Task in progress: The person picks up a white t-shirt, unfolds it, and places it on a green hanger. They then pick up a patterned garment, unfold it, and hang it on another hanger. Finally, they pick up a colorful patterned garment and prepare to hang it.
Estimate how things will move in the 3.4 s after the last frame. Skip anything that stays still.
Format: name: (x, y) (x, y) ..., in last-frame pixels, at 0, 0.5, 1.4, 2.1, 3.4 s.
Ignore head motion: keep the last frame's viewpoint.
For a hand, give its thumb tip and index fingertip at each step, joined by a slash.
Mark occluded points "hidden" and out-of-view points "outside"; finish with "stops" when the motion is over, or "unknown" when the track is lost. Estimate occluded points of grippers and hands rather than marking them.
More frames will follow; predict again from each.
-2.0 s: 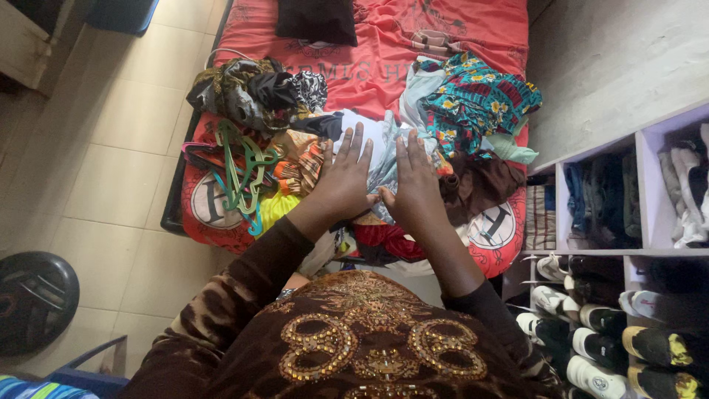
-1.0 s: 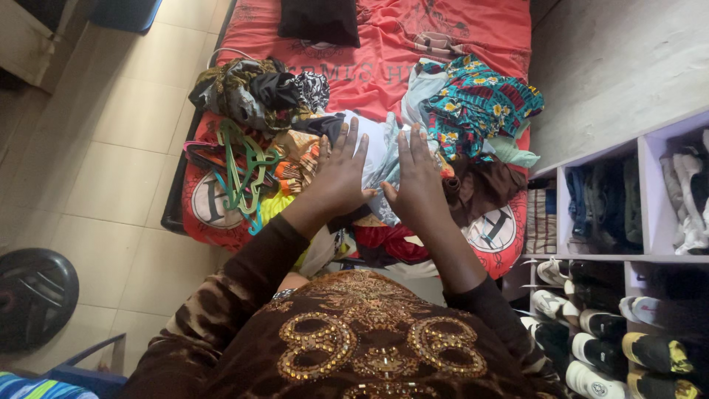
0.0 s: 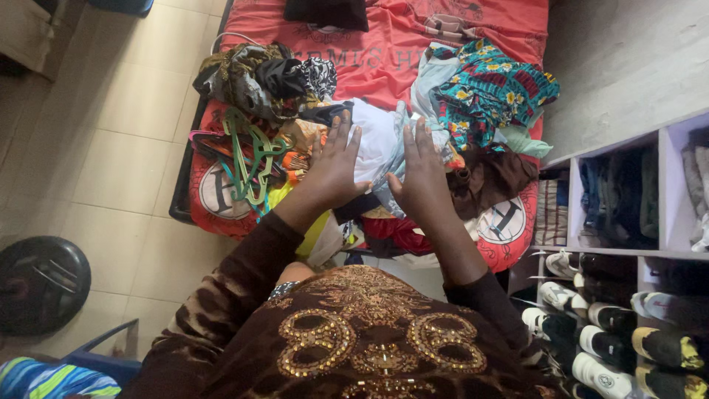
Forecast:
white t-shirt bodysuit: (377, 135) (377, 135) (380, 134) (379, 138) (422, 84)
left hand: (369, 188)/(356, 127) (349, 172)/(343, 126) (325, 172)/(332, 136) (317, 166)/(324, 127) (357, 135)/(352, 126)
right hand: (388, 176)/(410, 126) (383, 173)/(400, 134) (379, 194)/(369, 184) (366, 195)/(367, 194) (475, 12)/outside

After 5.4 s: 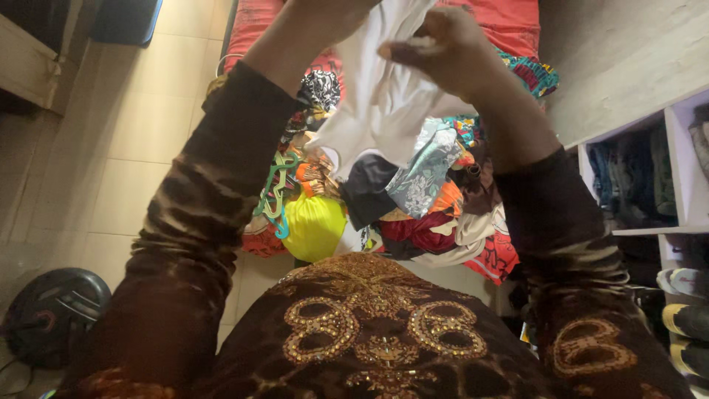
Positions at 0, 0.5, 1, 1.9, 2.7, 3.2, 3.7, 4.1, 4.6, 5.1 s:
white t-shirt bodysuit: (382, 94) (449, 91) (511, 87) (399, 163) (403, 159) (396, 164) (401, 159) (406, 163) (389, 129) (414, 145)

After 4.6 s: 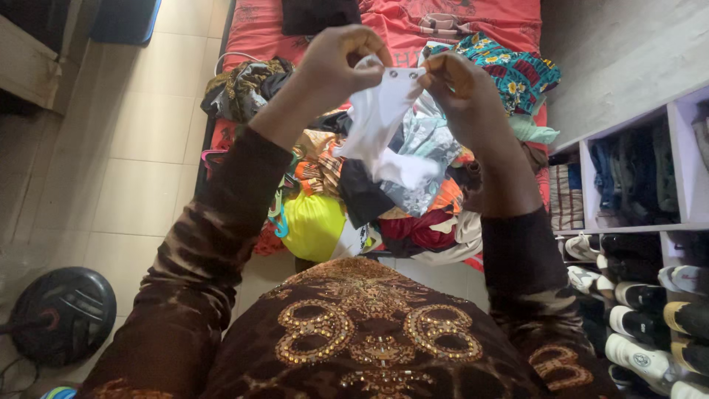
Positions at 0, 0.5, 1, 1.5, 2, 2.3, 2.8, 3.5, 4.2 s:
white t-shirt bodysuit: (382, 127) (407, 143) (397, 154) (391, 161) (390, 164) (390, 165) (392, 164) (388, 169) (387, 168)
left hand: (382, 75)/(383, 67) (373, 101)/(391, 78) (384, 114)/(388, 102) (392, 122)/(393, 112) (389, 127)/(390, 121) (391, 126)/(389, 119) (388, 129)/(388, 114) (386, 133)/(386, 124) (384, 136)/(384, 124)
right hand: (420, 78)/(423, 71) (427, 93)/(424, 82) (417, 106)/(417, 98) (409, 116)/(408, 108) (403, 128)/(406, 115) (403, 126)/(406, 113) (412, 128)/(410, 116) (400, 130)/(405, 116) (400, 129)/(400, 118)

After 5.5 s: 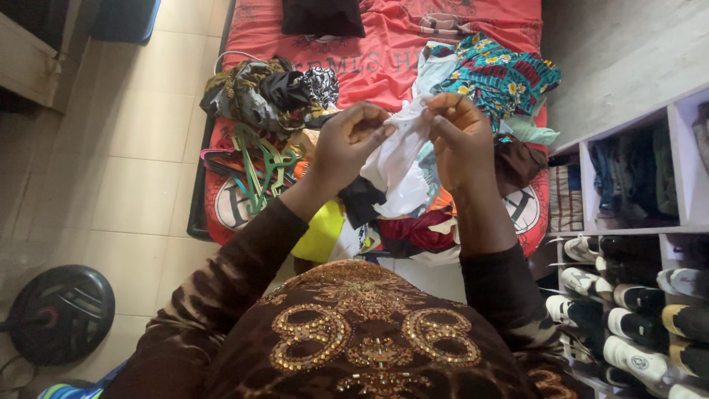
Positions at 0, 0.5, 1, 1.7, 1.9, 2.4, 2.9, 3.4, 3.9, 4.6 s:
white t-shirt bodysuit: (399, 161) (380, 168) (386, 170) (387, 173) (387, 172) (386, 172) (385, 171) (386, 168) (400, 115) (392, 115)
left hand: (390, 131)/(386, 121) (376, 115)/(380, 109) (383, 122)/(377, 113) (390, 138)/(392, 124) (394, 135)/(388, 122) (387, 127)/(384, 117) (385, 128)/(382, 118) (386, 127)/(388, 118) (367, 125)/(379, 152) (390, 103)/(395, 67)
right hand: (429, 117)/(433, 104) (383, 151)/(387, 135) (400, 134)/(405, 118) (403, 135)/(410, 122) (403, 132)/(410, 117) (395, 133)/(404, 119) (394, 136)/(404, 120) (408, 127)/(417, 113) (450, 66)/(445, 51) (431, 123)/(425, 115)

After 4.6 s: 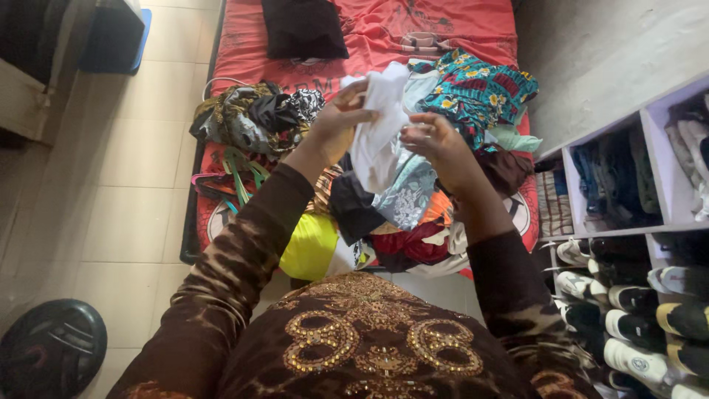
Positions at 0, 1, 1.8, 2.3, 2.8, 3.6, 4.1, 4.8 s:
white t-shirt bodysuit: (379, 127) (362, 163) (362, 142) (357, 135) (374, 132) (364, 140) (369, 128) (332, 111)
left hand: (377, 116)/(379, 82) (350, 150)/(358, 132) (320, 112)/(316, 103) (296, 75)/(287, 75) (365, 84)/(365, 84) (357, 125)/(378, 80) (325, 105)/(332, 88) (270, 98)/(270, 91)
right hand: (417, 133)/(411, 126) (382, 131)/(380, 119) (433, 114)/(428, 109) (447, 119)/(454, 113) (403, 92)/(402, 79) (402, 105)/(400, 86) (397, 98)/(388, 81) (335, 80)/(332, 75)

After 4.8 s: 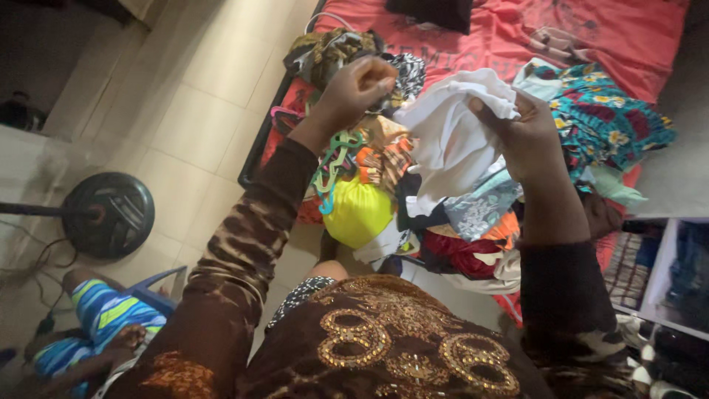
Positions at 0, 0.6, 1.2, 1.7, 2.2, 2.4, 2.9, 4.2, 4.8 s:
white t-shirt bodysuit: (456, 133) (415, 81) (398, 76) (398, 90) (402, 87) (405, 82) (419, 112) (444, 143) (462, 145)
dark green hanger: (346, 144) (346, 144) (329, 130) (333, 137) (326, 134) (327, 123) (328, 117) (467, 59) (490, 65)
pale green hanger: (329, 164) (329, 164) (329, 164) (329, 164) (316, 70) (315, 68) (327, 107) (326, 194) (326, 194)
left hand: (389, 88)/(391, 79) (337, 131)/(335, 127) (342, 140)/(336, 135) (345, 143)/(339, 141) (340, 152)/(338, 148) (330, 134)/(333, 130) (332, 130)/(326, 120) (406, 88)/(424, 77) (413, 135)/(462, 104)
right hand: (476, 105)/(472, 94) (434, 67)/(437, 63) (412, 74)/(418, 70) (412, 89)/(417, 88) (416, 86)/(423, 85) (419, 83)/(427, 79) (439, 109)/(444, 103) (491, 113)/(498, 95) (505, 119)/(525, 102)

